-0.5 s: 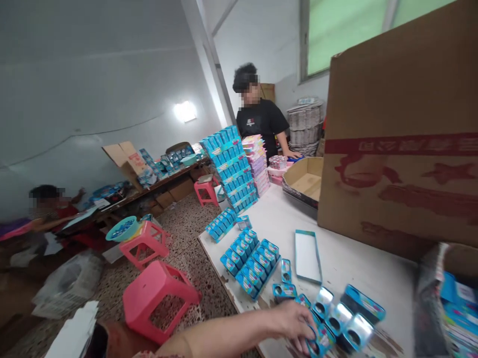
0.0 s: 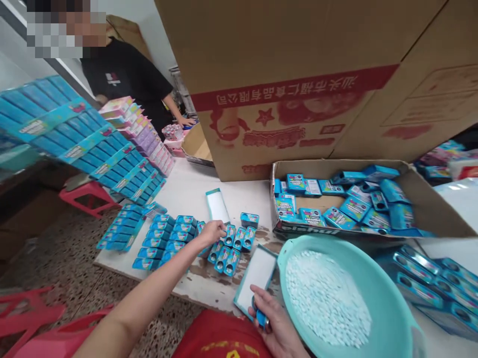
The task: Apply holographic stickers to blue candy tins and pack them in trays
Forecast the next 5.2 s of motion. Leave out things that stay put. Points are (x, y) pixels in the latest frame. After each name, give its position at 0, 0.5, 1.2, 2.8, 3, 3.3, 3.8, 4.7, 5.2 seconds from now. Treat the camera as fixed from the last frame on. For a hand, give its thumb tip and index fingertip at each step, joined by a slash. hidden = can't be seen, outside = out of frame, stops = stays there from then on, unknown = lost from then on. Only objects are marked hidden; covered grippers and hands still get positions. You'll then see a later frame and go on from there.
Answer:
stack of holographic stickers: (261, 317) (267, 306) (261, 280) (257, 276) (263, 274) (260, 274) (238, 278) (246, 278) (243, 278)
right hand: (254, 294)/(253, 289) (260, 287)/(258, 285) (258, 268)/(258, 266) (258, 266)/(259, 264) (265, 266)/(263, 262) (260, 268)/(259, 259) (238, 270)/(236, 268) (240, 271)/(246, 278) (239, 273)/(243, 279)

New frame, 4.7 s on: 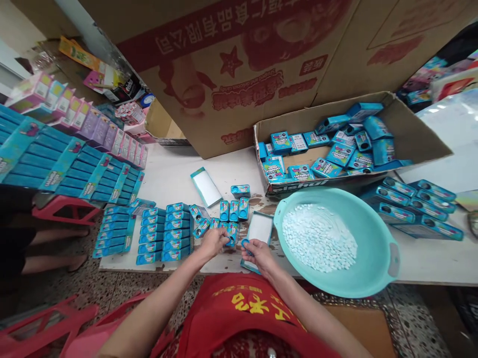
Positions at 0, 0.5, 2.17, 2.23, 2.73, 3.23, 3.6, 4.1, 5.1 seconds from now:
stack of holographic stickers: (246, 246) (244, 247) (233, 263) (234, 263) (241, 256) (228, 256) hidden hidden hidden
right hand: (240, 241)/(247, 246) (239, 244)/(245, 247) (228, 255)/(228, 256) (229, 257)/(231, 254) (237, 245)/(235, 248) (225, 242)/(223, 248) (225, 244)/(225, 244) (231, 244)/(233, 242) (265, 254)/(270, 245)

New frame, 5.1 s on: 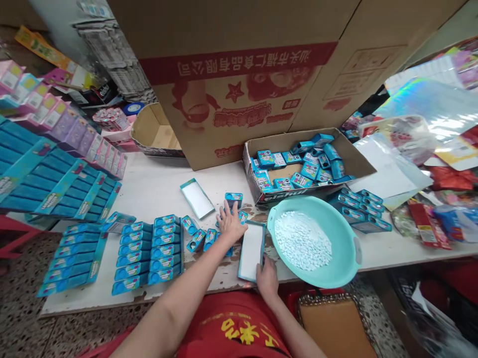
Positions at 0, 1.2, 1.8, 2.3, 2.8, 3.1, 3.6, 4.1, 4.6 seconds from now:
bunch of three blue candy tins: (232, 219) (249, 222) stops
bunch of three blue candy tins: (219, 242) (219, 242) (219, 242) (221, 242) (225, 244) (227, 244) (225, 242) (257, 251) (262, 249)
blue candy tin: (234, 199) (234, 199) (231, 204) (226, 212) stops
left hand: (244, 224)/(234, 202) (250, 240)/(259, 216) (232, 207)/(232, 199) (231, 242)/(220, 227) (232, 255)/(227, 234) (234, 257)/(230, 234) (232, 255)/(229, 231) (259, 269)/(263, 243) (267, 265)/(274, 240)
right hand: (260, 263)/(263, 253) (264, 251)/(258, 243) (251, 263)/(249, 250) (239, 256)/(237, 235) (262, 265)/(262, 250) (262, 262)/(262, 252) (261, 260)/(260, 251) (266, 263)/(261, 250) (264, 265)/(259, 253)

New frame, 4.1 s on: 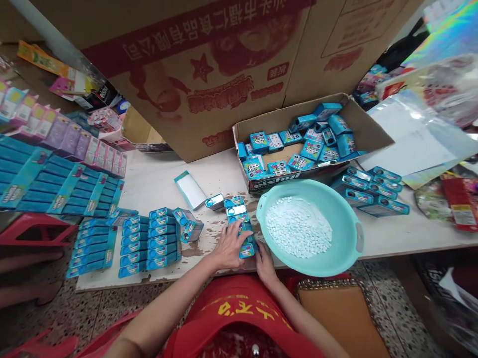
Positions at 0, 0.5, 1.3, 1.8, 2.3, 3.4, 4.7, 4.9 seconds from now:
blue candy tin: (182, 217) (182, 217) (182, 217) (182, 217) (182, 217) (182, 217) (177, 202) (201, 168)
left hand: (245, 258)/(250, 232) (255, 253)/(262, 230) (244, 263)/(251, 258) (244, 262)/(248, 261) (240, 264)/(244, 266) (229, 228)/(221, 211) (179, 202)/(172, 191) (199, 171)/(199, 159)
right hand: (258, 250)/(254, 238) (256, 253)/(252, 241) (258, 257)/(254, 239) (256, 258)/(253, 243) (254, 259)/(250, 247) (244, 234)/(250, 221) (237, 228)/(245, 217) (238, 227)/(246, 219)

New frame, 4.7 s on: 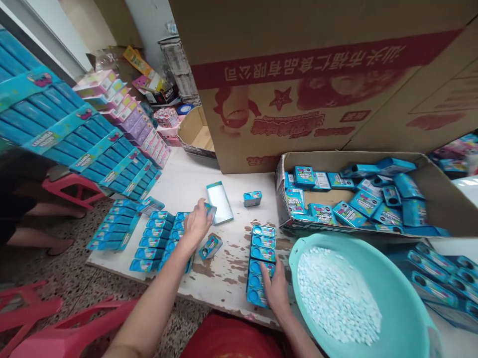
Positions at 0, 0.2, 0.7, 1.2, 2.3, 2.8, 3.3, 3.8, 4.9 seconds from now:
shallow blue cardboard tray: (261, 268) (261, 269) (261, 268) (262, 267) (262, 267) (262, 267) (256, 269) (250, 268) (249, 266)
bunch of three blue candy tins: (263, 243) (263, 243) (263, 244) (265, 243) (265, 243) (265, 243) (259, 243) (250, 241) (250, 242)
bunch of three blue candy tins: (260, 283) (260, 283) (260, 283) (259, 284) (259, 284) (259, 284) (253, 284) (248, 286) (245, 280)
blue candy tin: (252, 199) (252, 199) (253, 194) (220, 187) (208, 185) stops
blue candy tin: (209, 211) (241, 185) (249, 187) (221, 195) (210, 192) stops
blue candy tin: (210, 247) (210, 247) (210, 247) (210, 247) (217, 202) stops
left hand: (212, 211)/(207, 198) (239, 187)/(242, 175) (250, 199)/(257, 183) (217, 198)/(220, 180) (211, 206)/(218, 193) (226, 216)/(222, 200) (248, 251)/(247, 238) (253, 265)/(251, 241) (146, 211)/(142, 201)
right hand: (263, 263)/(272, 253) (264, 263)/(271, 254) (264, 264)/(274, 255) (227, 223)/(220, 221) (229, 227)/(223, 222) (242, 237)/(244, 221) (259, 267)/(263, 257) (254, 237)/(259, 224) (252, 236)/(258, 225)

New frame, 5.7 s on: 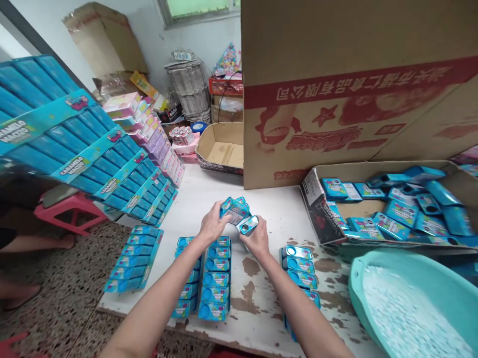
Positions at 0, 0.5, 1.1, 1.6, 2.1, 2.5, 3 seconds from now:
blue candy tin: (249, 225) (251, 232) (252, 232) stops
blue candy tin: (235, 211) (247, 213) (246, 216) stops
full tray of blue tins: (215, 279) (215, 279) (215, 279) (218, 277) (239, 290) stops
full tray of blue tins: (186, 278) (186, 278) (186, 278) (193, 278) (214, 287) stops
full tray of blue tins: (134, 260) (134, 260) (134, 260) (134, 260) (134, 260) (152, 259) (163, 294)
left hand: (229, 215)/(226, 202) (246, 218)/(243, 208) (243, 223)/(247, 207) (193, 248)/(197, 241) (161, 249)/(158, 238) (158, 258)/(157, 241) (118, 307)/(122, 298)
right hand: (243, 233)/(254, 216) (248, 241)/(259, 224) (248, 240)/(261, 223) (224, 277)/(234, 260) (231, 303)/(245, 277) (168, 275)/(170, 260) (149, 280)/(160, 274)

